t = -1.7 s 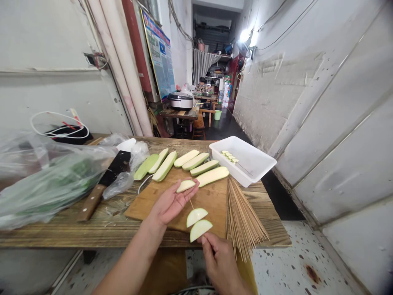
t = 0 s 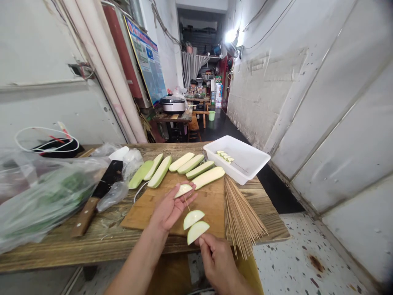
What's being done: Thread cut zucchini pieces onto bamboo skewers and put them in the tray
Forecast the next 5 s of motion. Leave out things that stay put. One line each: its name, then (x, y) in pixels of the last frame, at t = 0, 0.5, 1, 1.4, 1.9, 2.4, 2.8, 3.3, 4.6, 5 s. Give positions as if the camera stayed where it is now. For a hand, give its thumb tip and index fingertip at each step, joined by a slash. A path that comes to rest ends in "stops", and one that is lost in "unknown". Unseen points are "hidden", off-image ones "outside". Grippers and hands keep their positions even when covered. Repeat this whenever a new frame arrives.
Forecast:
bamboo skewer with zucchini slices: (195, 225) (196, 224) (198, 224) (198, 225) (200, 221) (202, 218) (212, 208) (209, 214) (194, 223) (195, 222)
half-moon zucchini slice: (183, 191) (186, 193) (189, 194) (190, 196) (195, 201) (198, 201) (209, 194) (204, 199) (188, 208) (189, 207)
half-moon zucchini slice: (185, 196) (185, 196) (185, 196) (185, 196) (185, 196) (185, 196) (185, 196) (190, 194) (181, 188) (183, 189)
left hand: (181, 186)/(188, 183) (184, 189)/(190, 186) (187, 190)/(193, 188) (189, 191)/(195, 189) (194, 196)/(200, 193) (197, 195)/(203, 192) (186, 196)/(182, 192) (191, 195)/(189, 193) (179, 186)/(182, 184) (180, 187)/(184, 183)
right hand: (202, 239)/(195, 251) (202, 239)/(196, 250) (203, 240)/(198, 252) (203, 240)/(198, 252) (205, 236)/(201, 250) (207, 232)/(202, 244) (217, 225)/(213, 237) (213, 230)/(209, 242) (201, 240)/(196, 250) (202, 239)/(195, 249)

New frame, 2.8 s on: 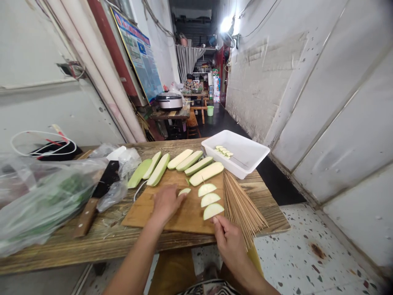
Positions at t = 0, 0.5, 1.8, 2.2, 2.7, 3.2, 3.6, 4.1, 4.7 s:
bamboo skewer with zucchini slices: (211, 203) (208, 209) (195, 219) (195, 218) (196, 217) stops
half-moon zucchini slice: (207, 189) (203, 195) (188, 204) (188, 203) (190, 203) stops
half-moon zucchini slice: (184, 192) (188, 191) (179, 186) (181, 186) (185, 189) (185, 189) (186, 190) (188, 191) (190, 192)
left hand: (185, 193)/(181, 189) (190, 192)/(188, 189) (177, 183)/(179, 181) (178, 184)/(182, 180) (183, 187)/(186, 182) (182, 186)/(186, 182) (184, 186)/(188, 184) (186, 188)/(189, 185) (188, 189)/(191, 187)
right hand: (216, 220)/(213, 232) (212, 224)/(209, 236) (200, 235)/(196, 245) (201, 234)/(195, 244) (201, 233)/(195, 242) (203, 233)/(197, 242) stops

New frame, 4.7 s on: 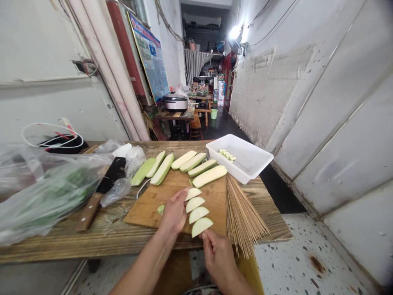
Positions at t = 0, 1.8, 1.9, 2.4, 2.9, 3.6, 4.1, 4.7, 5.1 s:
bamboo skewer with zucchini slices: (199, 218) (228, 156) stops
half-moon zucchini slice: (195, 204) (224, 153) stops
half-moon zucchini slice: (193, 193) (221, 151) stops
half-moon zucchini slice: hidden hidden hidden (176, 205) (176, 189) (174, 196) (176, 194) (179, 193) (181, 195)
right hand: (205, 235)/(199, 246) (239, 153)/(241, 150) (240, 157)/(242, 158) (251, 203)/(254, 207) (263, 208)/(261, 212) (211, 248)/(202, 234) (213, 250)/(202, 234) (216, 248)/(205, 233) (214, 249)/(205, 233)

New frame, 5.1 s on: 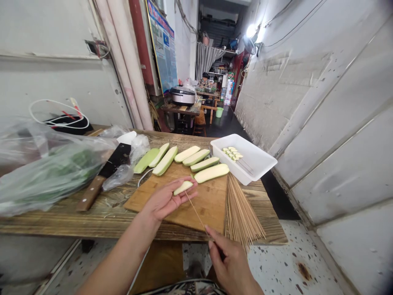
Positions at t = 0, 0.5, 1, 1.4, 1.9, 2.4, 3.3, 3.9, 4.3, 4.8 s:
bamboo skewer: (196, 211) (194, 199) (192, 201) (192, 201) (192, 199) (190, 201) (191, 204) (192, 204) stops
half-moon zucchini slice: (183, 188) (189, 181) (188, 183) (188, 183) (187, 181) (186, 181) (187, 182) (190, 185) (193, 185) (194, 186)
left hand: (184, 183)/(191, 178) (186, 175)/(195, 174) (188, 176)/(197, 169) (186, 177)/(194, 169) (187, 174)/(194, 169) (184, 173)/(192, 171) (187, 175)/(194, 173) (190, 178)/(198, 176) (193, 179)/(201, 177) (193, 180)/(201, 179)
right hand: (211, 244)/(203, 228) (199, 216)/(193, 206) (196, 220)/(190, 209) (197, 219)/(190, 209) (196, 218)/(189, 207) (194, 221)/(188, 210) (194, 221)/(188, 210) (195, 218)/(186, 214) (195, 216)/(186, 211) (195, 215)/(186, 210)

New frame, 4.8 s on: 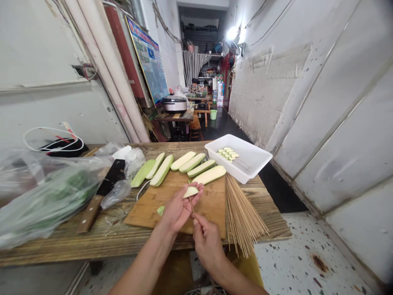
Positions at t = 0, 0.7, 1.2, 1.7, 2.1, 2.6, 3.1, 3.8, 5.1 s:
bamboo skewer: (193, 209) (193, 210) (193, 210) (194, 211) (193, 211) (199, 213) (203, 199) (203, 202) (183, 212)
half-moon zucchini slice: (191, 192) (192, 194) (193, 196) (194, 198) (189, 194) (200, 203) (208, 209) (205, 213) (192, 227)
half-moon zucchini slice: hidden hidden hidden hidden hidden hidden hidden (174, 207) (169, 189)
left hand: (189, 186)/(196, 184) (190, 188)/(197, 187) (191, 190)/(198, 188) (193, 192)/(200, 190) (188, 188)/(194, 186) (194, 194)/(201, 195) (191, 202)/(188, 190) (178, 207)/(173, 198) (171, 187)/(175, 183)
right hand: (194, 220)/(185, 217) (195, 221)/(185, 225) (195, 220)/(187, 228) (197, 217)/(193, 230) (196, 221)/(191, 231) (200, 221)/(197, 235) (207, 217)/(202, 226) (205, 221)/(199, 229) (192, 235)/(188, 250)

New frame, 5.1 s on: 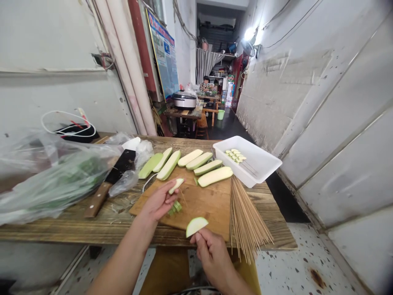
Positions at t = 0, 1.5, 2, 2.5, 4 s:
bamboo skewer: (189, 210) (192, 208) (193, 207) (196, 207) (203, 203)
half-moon zucchini slice: (196, 226) (197, 225) (198, 225) (201, 222) (206, 211)
half-moon zucchini slice: (176, 185) (187, 184) (190, 185) (194, 185) (201, 192)
left hand: (178, 183)/(182, 179) (185, 180)/(190, 178) (189, 181)/(193, 180) (191, 183)/(195, 181) (196, 187)/(203, 186)
right hand: (196, 234)/(191, 248) (197, 232)/(188, 241) (198, 232)/(189, 240) (200, 230)/(191, 238) (205, 219)/(198, 226)

